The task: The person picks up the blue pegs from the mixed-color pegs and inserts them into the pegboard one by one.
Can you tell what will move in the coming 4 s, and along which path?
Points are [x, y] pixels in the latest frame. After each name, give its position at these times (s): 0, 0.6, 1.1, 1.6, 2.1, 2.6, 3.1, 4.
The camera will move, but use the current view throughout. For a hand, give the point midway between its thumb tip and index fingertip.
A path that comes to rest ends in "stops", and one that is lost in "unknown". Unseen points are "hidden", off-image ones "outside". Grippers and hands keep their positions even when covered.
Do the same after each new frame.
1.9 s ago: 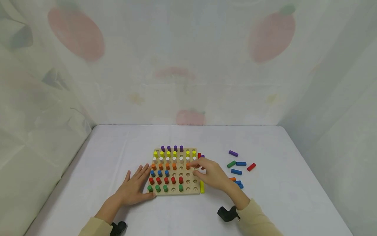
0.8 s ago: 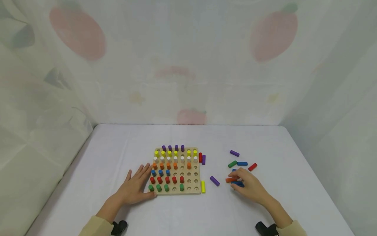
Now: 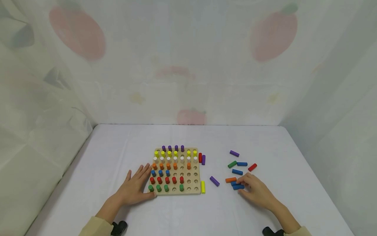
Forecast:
blue peg: [239, 187] [238, 186] [238, 185] [236, 180] [227, 174] [215, 168] [204, 167] [185, 168]
right hand: [234, 189] [232, 188] [232, 188] [230, 181] [222, 176] [209, 171] [198, 170] [178, 168]

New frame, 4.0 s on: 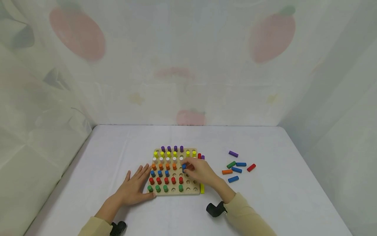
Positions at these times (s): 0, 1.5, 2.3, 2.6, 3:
blue peg: [184, 168] [174, 171] stops
right hand: [178, 169] [168, 173] [169, 172] [172, 168] [178, 166]

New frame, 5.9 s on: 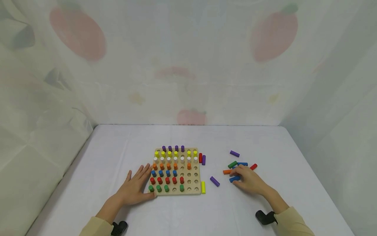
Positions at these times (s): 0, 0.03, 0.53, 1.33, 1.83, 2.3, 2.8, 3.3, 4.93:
blue peg: [234, 179] [234, 179] [235, 178] [232, 175] [225, 171] [216, 167] [206, 166] [197, 167] [182, 171]
right hand: [229, 181] [229, 181] [229, 181] [226, 177] [219, 173] [209, 169] [200, 167] [192, 168] [176, 172]

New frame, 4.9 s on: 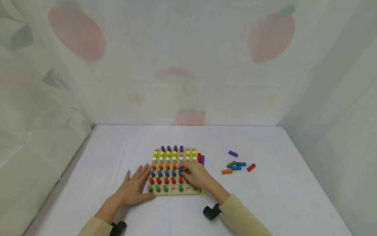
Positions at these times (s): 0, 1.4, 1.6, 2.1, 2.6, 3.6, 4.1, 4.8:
right hand: [175, 172] [175, 173] [175, 173] [183, 169] [201, 164] [230, 166] [232, 168] [230, 170]

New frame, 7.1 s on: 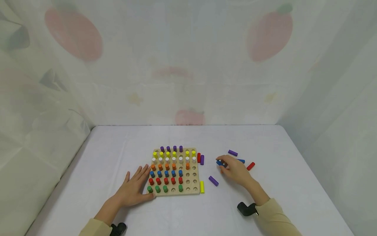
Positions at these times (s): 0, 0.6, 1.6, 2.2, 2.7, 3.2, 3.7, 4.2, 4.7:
blue peg: [221, 163] [211, 164] [194, 169] [190, 171] stops
right hand: [214, 165] [204, 166] [189, 169] [184, 172] [183, 172] [182, 173] [182, 173] [186, 171] [196, 167]

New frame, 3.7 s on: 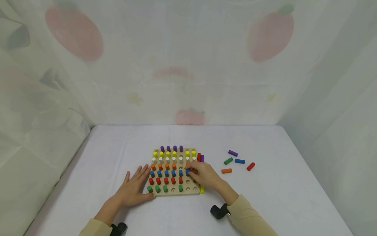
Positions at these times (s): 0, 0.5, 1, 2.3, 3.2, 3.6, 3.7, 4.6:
right hand: [182, 173] [186, 171] [196, 167] [228, 161] [234, 160] [234, 162] [234, 163] [231, 161]

